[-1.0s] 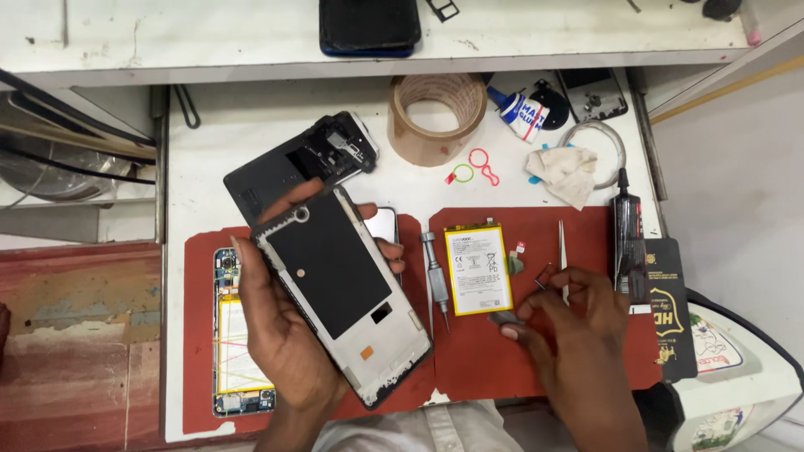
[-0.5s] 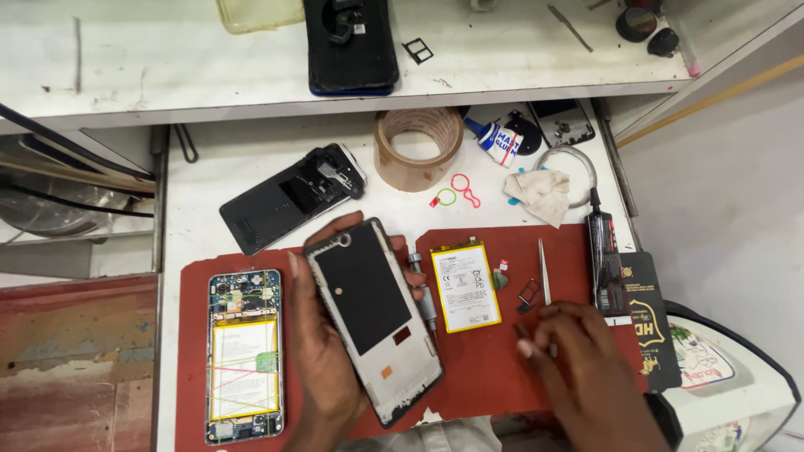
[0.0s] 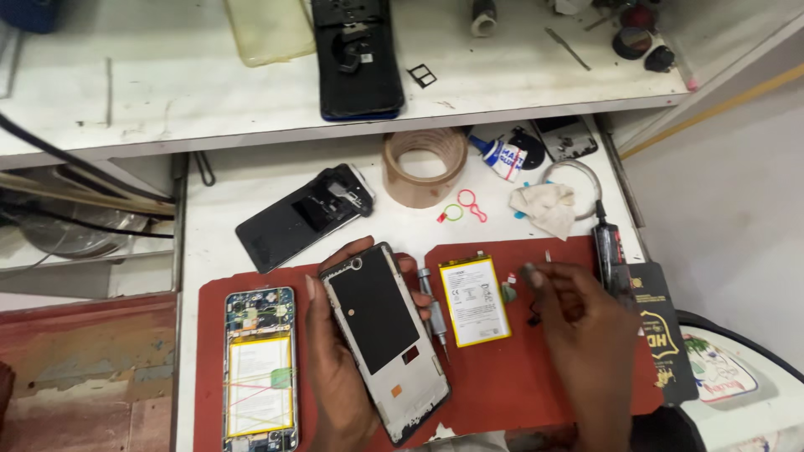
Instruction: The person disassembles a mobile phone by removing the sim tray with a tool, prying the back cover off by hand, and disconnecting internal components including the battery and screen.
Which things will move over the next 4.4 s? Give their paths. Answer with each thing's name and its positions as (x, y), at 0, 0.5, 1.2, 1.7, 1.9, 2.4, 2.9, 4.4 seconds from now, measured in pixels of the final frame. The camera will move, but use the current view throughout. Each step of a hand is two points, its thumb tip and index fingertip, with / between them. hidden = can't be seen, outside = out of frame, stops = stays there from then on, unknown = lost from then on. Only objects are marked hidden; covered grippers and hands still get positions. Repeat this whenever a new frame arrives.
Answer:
black and silver phone frame: (384, 342) (405, 341) (419, 338) (449, 325) (450, 320) (446, 322) (444, 327) (454, 303)
small metal razor blade: (528, 275) (515, 256) (498, 251) stops
left hand: (308, 283)/(373, 245) (323, 269)/(403, 240) (316, 268)/(417, 237) (381, 271)/(397, 243) (392, 285)/(398, 258) (391, 289)/(395, 262) (390, 282)/(392, 270) (407, 285)/(408, 270)
right hand: (536, 276)/(541, 271) (518, 255)/(522, 252) (499, 329)/(473, 335) (482, 348)/(475, 359) (479, 345)/(483, 360) (474, 347)/(476, 357) (467, 350)/(477, 362) (483, 304)/(475, 295)

